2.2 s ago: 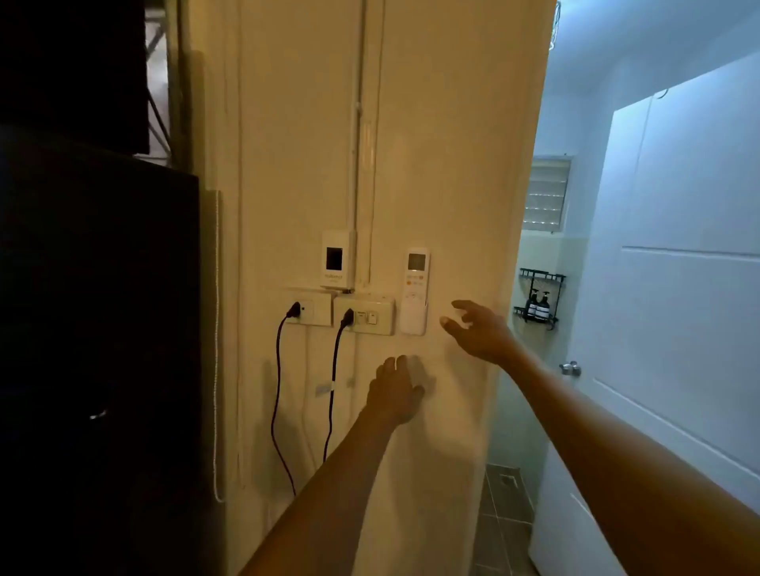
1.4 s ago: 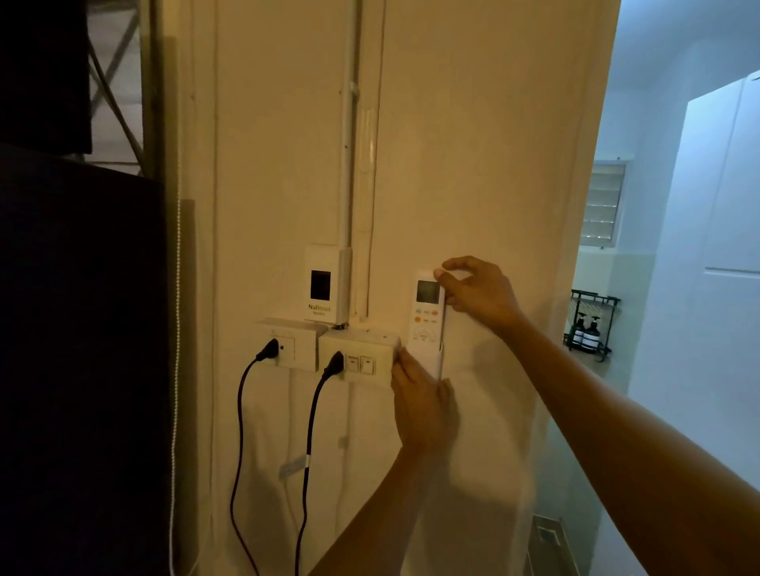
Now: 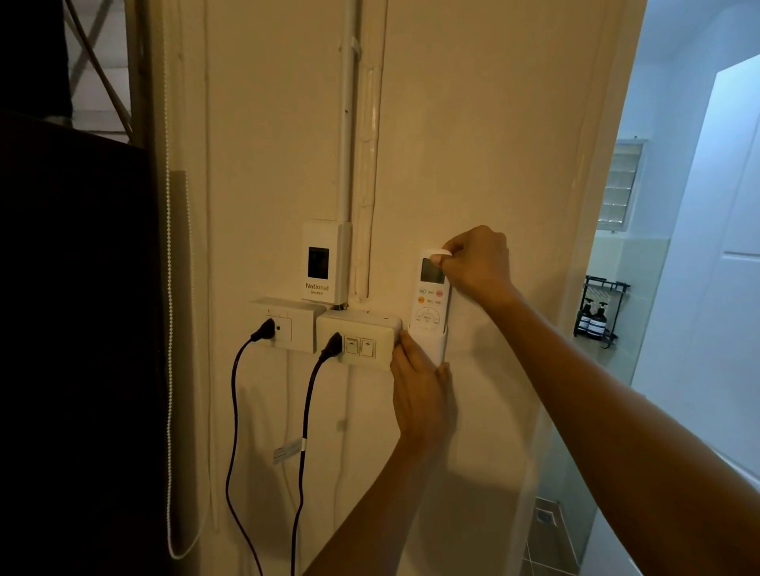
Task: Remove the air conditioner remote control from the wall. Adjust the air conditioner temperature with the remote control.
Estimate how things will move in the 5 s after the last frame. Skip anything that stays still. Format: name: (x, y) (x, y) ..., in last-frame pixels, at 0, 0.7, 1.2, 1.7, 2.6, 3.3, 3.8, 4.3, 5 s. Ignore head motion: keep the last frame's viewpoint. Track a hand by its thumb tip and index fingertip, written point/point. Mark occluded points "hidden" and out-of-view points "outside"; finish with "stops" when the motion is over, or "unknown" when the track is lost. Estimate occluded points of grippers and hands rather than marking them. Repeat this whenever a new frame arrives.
white AUX remote control: (431, 306) (434, 273) (454, 278) (437, 329) (360, 406) hidden hidden hidden hidden
left hand: (445, 361)/(403, 329) (445, 360)/(399, 328) (439, 366)/(402, 326) (413, 326)/(424, 329) (333, 386)/(357, 386) unknown
right hand: (434, 254)/(440, 258) (441, 214)/(450, 216) (460, 217)/(468, 222) (439, 270)/(446, 272) (406, 328)/(397, 327) unknown

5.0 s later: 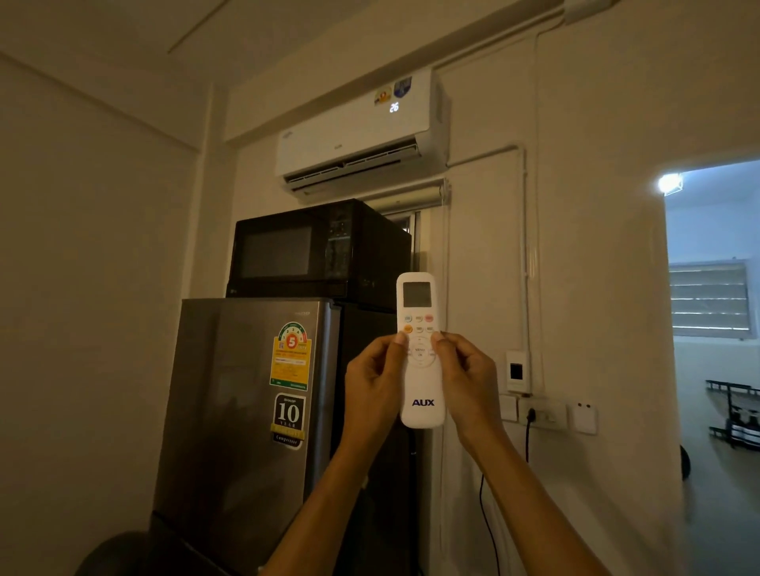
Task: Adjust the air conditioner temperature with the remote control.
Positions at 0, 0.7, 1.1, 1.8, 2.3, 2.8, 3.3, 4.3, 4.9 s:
white AUX remote control: (420, 350) (410, 360) (414, 354) (419, 312) stops
left hand: (403, 338)/(414, 336) (394, 347)/(403, 348) (396, 342)/(406, 341) (400, 300)/(411, 299) (401, 293)/(413, 293) (398, 292)/(410, 292) (398, 294)/(411, 294) stops
right hand: (437, 337)/(434, 331) (416, 339)/(415, 343) (422, 331)/(420, 335) (427, 290)/(424, 294) (429, 283)/(426, 287) (425, 283)/(424, 288) (426, 285)/(424, 287) (423, 292)/(422, 292) (424, 290)/(422, 293)

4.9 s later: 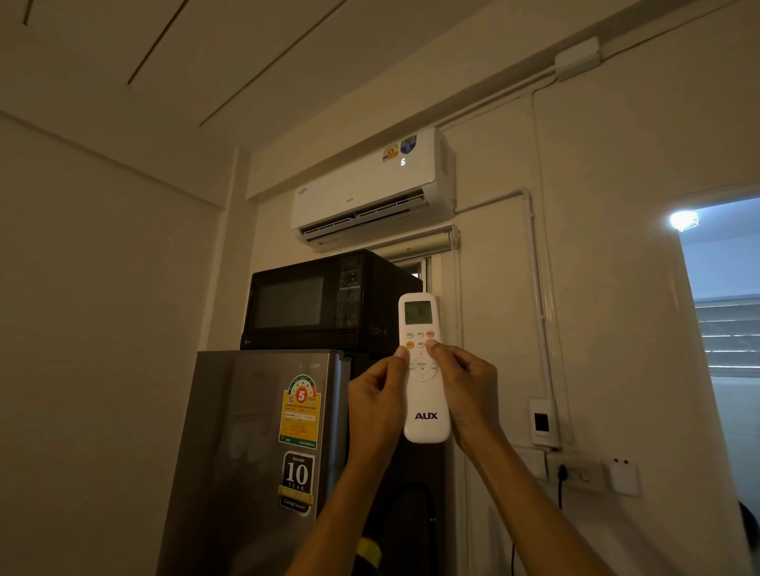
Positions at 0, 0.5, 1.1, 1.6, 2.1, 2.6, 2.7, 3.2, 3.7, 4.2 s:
white AUX remote control: (423, 367) (422, 367) (425, 368) (422, 368) (420, 371) (418, 372) (418, 372) (412, 374) (411, 377) (400, 387)
left hand: (403, 356)/(414, 356) (403, 355)/(413, 355) (404, 355)/(415, 355) (402, 355)/(413, 357) (401, 357)/(413, 361) (399, 358)/(411, 360) (399, 359)/(410, 361) (392, 362)/(404, 362) (391, 364)/(402, 364) (383, 376)/(392, 377)
right hand: (430, 345)/(429, 348) (430, 346)/(429, 347) (432, 344)/(430, 347) (431, 344)/(428, 347) (429, 347)/(427, 351) (427, 349)/(425, 352) (426, 348)/(423, 352) (420, 351)/(418, 357) (417, 355)/(416, 357) (410, 369)/(404, 369)

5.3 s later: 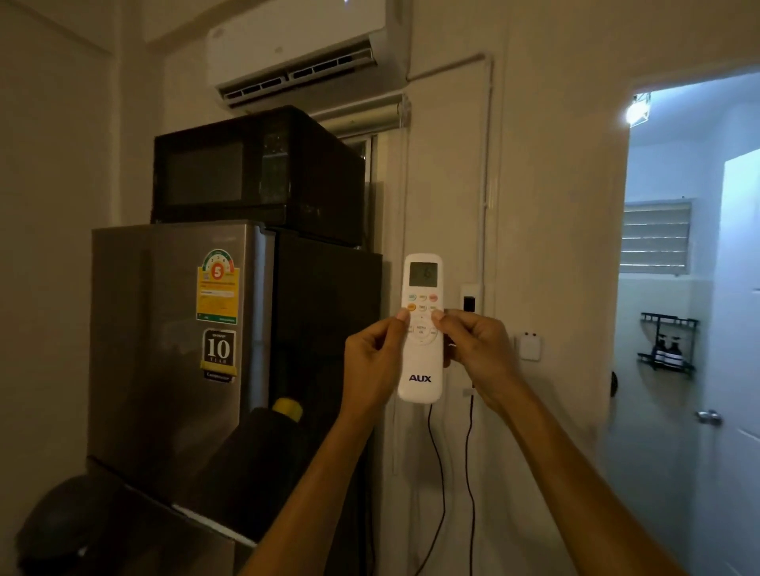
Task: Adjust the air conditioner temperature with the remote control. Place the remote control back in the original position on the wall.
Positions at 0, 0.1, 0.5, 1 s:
white AUX remote control: (422, 328) (449, 333) (524, 335) (547, 340)
left hand: (405, 318)/(417, 317) (435, 325)/(443, 321) (513, 332)/(519, 327) (531, 340)/(540, 345)
right hand: (434, 314)/(427, 310) (462, 318)/(453, 314) (536, 328)/(524, 322) (555, 337)/(549, 335)

